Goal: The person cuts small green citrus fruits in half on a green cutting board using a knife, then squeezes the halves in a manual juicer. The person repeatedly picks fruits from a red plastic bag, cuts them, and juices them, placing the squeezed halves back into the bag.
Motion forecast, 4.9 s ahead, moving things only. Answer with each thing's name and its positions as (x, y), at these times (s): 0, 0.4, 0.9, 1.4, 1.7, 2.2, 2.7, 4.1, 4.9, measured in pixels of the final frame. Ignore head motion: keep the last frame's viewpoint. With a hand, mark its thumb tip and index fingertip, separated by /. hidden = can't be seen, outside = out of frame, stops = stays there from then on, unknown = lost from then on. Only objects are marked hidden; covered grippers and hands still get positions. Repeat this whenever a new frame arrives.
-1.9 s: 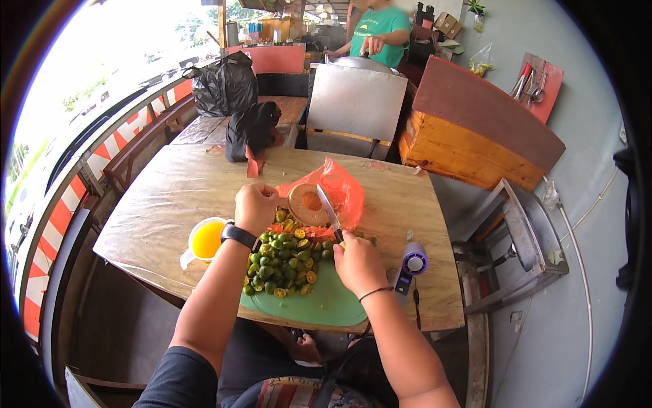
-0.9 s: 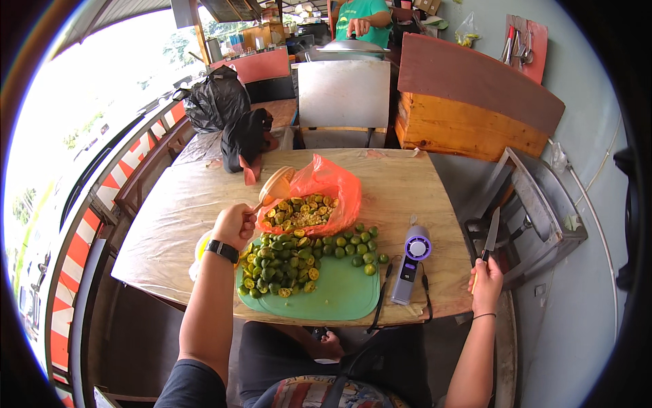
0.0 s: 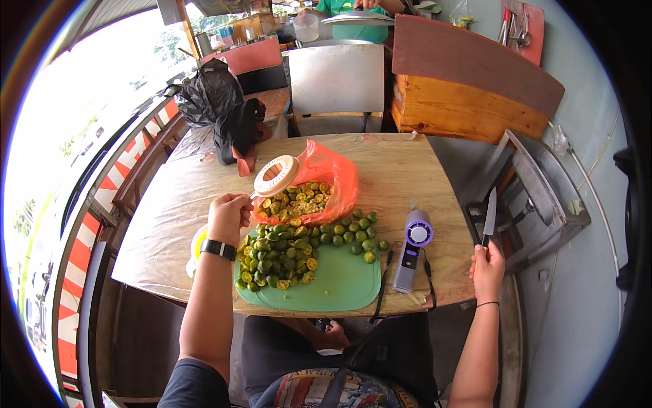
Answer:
kitchen knife with wooden handle: (488, 226) (488, 225) (482, 224) (478, 224) (497, 198) (335, 164) (373, 175) (486, 220) (470, 220)
peach plastic juicer reamer top: (276, 175) (271, 171) (299, 186) (287, 171) (302, 187) (311, 182) (285, 178) (208, 245) (210, 241)
clear juicer cup with orange juice: (200, 245) (200, 245) (200, 245) (200, 245) (200, 245) (200, 245) (200, 245) (200, 245) (214, 250)
left hand: (246, 195)/(247, 198) (236, 193)/(238, 198) (265, 189)/(260, 193) (256, 185)/(250, 188) (269, 197)/(265, 200) (271, 195)/(268, 199) (252, 193)/(250, 197) (191, 271)/(190, 269) (198, 268)/(192, 259)
right hand: (478, 244)/(475, 240) (477, 244)/(475, 242) (469, 245)/(469, 245) (465, 246)/(468, 243) (476, 232)/(481, 220) (331, 216)/(339, 198) (373, 217)/(379, 203) (477, 243)/(480, 233) (473, 248)/(482, 233)

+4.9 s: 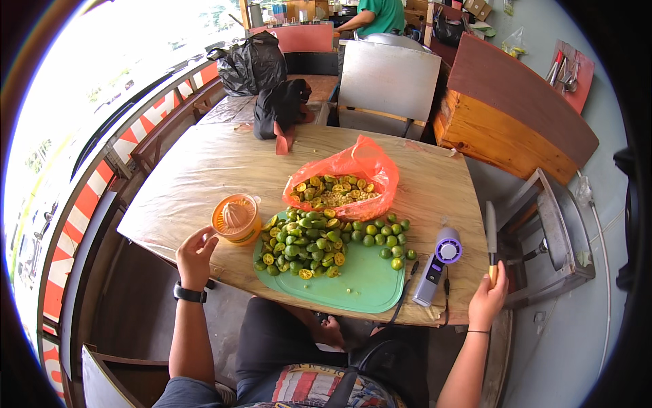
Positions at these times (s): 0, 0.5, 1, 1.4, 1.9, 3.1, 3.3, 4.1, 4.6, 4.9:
kitchen knife with wooden handle: (492, 248) (479, 258) stops
peach plastic juicer reamer top: (235, 214) (217, 216) (200, 217) stops
clear juicer cup with orange juice: (239, 224) (222, 225) (205, 225) stops
red plastic bag: (343, 185) (343, 185) (343, 185) (343, 185) (343, 185) (350, 183) (355, 183) (357, 183) (358, 168) (358, 170)
left hand: (214, 239)/(209, 228) (197, 238)/(191, 229) (183, 239)/(177, 231) (184, 242)/(179, 233) (184, 246)/(179, 235) (298, 187)/(299, 177) (296, 181)/(298, 170) (302, 186)/(300, 184) (289, 168)/(296, 147) (288, 170)/(298, 146)
right hand: (488, 275)/(499, 262) (483, 275)/(493, 263) (485, 276)/(493, 264) (490, 278)/(498, 266) (489, 279)/(495, 268) (343, 206)/(331, 203) (338, 217)/(327, 214) (341, 220)/(338, 215) (385, 159)/(388, 126) (378, 163)/(379, 140)

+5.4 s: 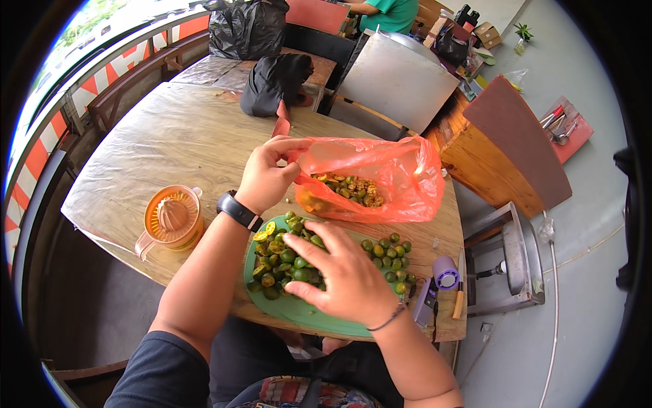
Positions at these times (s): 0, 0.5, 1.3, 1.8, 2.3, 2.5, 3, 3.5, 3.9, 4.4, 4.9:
handful of green citrus halves: hidden (308, 258) (389, 188) hidden hidden hidden hidden hidden hidden hidden hidden
handful of green citrus halves: hidden hidden hidden hidden hidden (327, 270) (320, 260) (352, 207) hidden hidden hidden
right hand: (294, 281)/(294, 235) (294, 279)/(289, 249) (373, 190)/(374, 179) (379, 200)/(380, 174) (353, 237)/(348, 222) (328, 249)/(333, 225) (317, 264)/(315, 244) (341, 206)/(344, 199) (358, 198)/(372, 169) (435, 274)/(438, 259) (444, 273)/(451, 261)

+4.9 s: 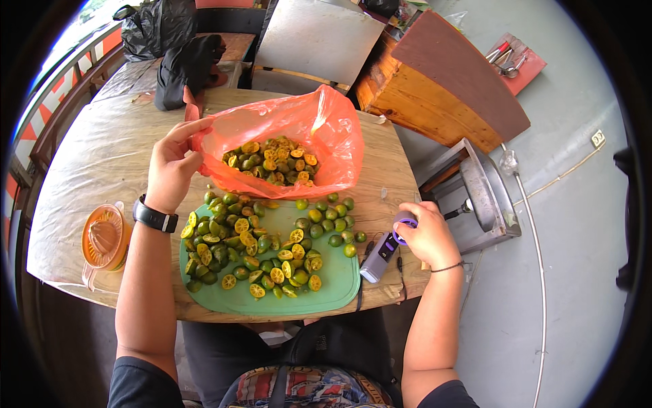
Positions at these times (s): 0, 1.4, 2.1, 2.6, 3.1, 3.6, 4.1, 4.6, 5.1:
handful of green citrus halves: (285, 274) (352, 168) hidden hidden hidden hidden hidden hidden hidden
handful of green citrus halves: hidden (291, 263) (291, 263) (272, 263) (292, 229) hidden hidden hidden hidden
left hand: (197, 158)/(212, 121) (206, 158)/(218, 122) (202, 155)/(215, 117) (203, 154)/(214, 118) (204, 154)/(216, 117) (205, 156)/(218, 119) (218, 153)/(224, 119) (225, 155)/(233, 125) (230, 151)/(234, 122)
right hand: (399, 224)/(405, 209) (313, 158)/(318, 158) (325, 270)/(317, 241) (274, 272)/(270, 256) (293, 233)/(290, 220) (271, 271)/(267, 253) (185, 236)/(171, 226) (101, 226)/(98, 223) (102, 220)/(99, 215)

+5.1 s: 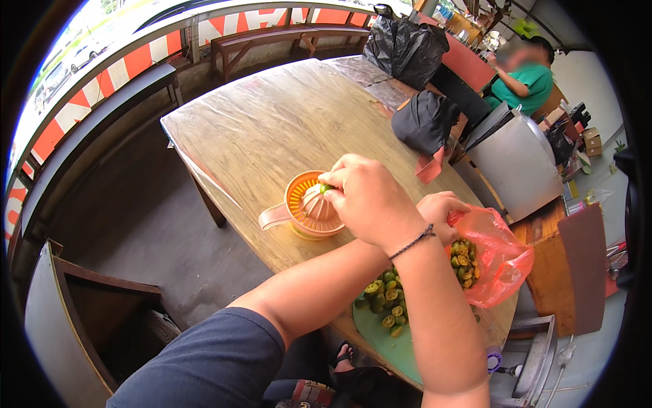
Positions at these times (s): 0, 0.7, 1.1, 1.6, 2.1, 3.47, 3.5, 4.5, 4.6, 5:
red plastic bag: (485, 257) (479, 256) (474, 250) (476, 239) (475, 243) (474, 242) (474, 241) (474, 245) stops
left hand: (451, 231)/(465, 212) (446, 227)/(462, 208) (443, 219)/(460, 202) (441, 202)/(454, 174) (438, 207)/(456, 176) (439, 228)/(455, 208) (441, 228)/(456, 209) (451, 219)/(461, 212) stops
right hand: (331, 188)/(326, 180) (324, 184)/(323, 183) (489, 246)/(490, 233) (456, 298)/(454, 279) (397, 263)/(404, 245) (471, 244)/(474, 227) (471, 245)/(475, 227) (398, 280)/(403, 265) (397, 266)/(405, 249) (378, 304)/(399, 265)

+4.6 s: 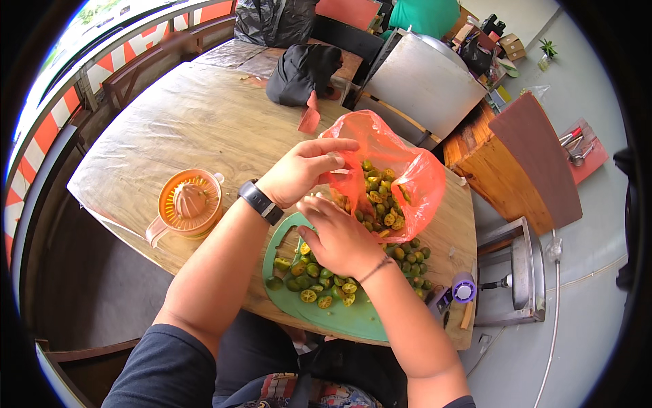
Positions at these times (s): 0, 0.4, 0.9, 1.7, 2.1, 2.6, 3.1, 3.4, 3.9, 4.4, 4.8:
handful of green citrus halves: hidden (310, 262) (309, 247) hidden hidden hidden hidden hidden hidden hidden hidden
handful of green citrus halves: hidden hidden hidden hidden (358, 262) (358, 262) (358, 262) (340, 264) (367, 230) hidden hidden
left hand: (340, 160)/(354, 148) (339, 159)/(355, 145) (335, 164)/(350, 144) (330, 167)/(344, 139) (328, 156)/(339, 119) (327, 156)/(339, 121) (329, 156)/(342, 120) stops
right hand: (302, 231)/(306, 210) (297, 276)/(303, 228) (311, 256)/(307, 239) (388, 188)/(393, 158) (422, 161)/(427, 144) (374, 231)/(370, 218) (318, 289)/(330, 245) (326, 273)/(327, 252) (351, 226)/(351, 215) (389, 182)/(398, 153) (397, 248)/(390, 241)

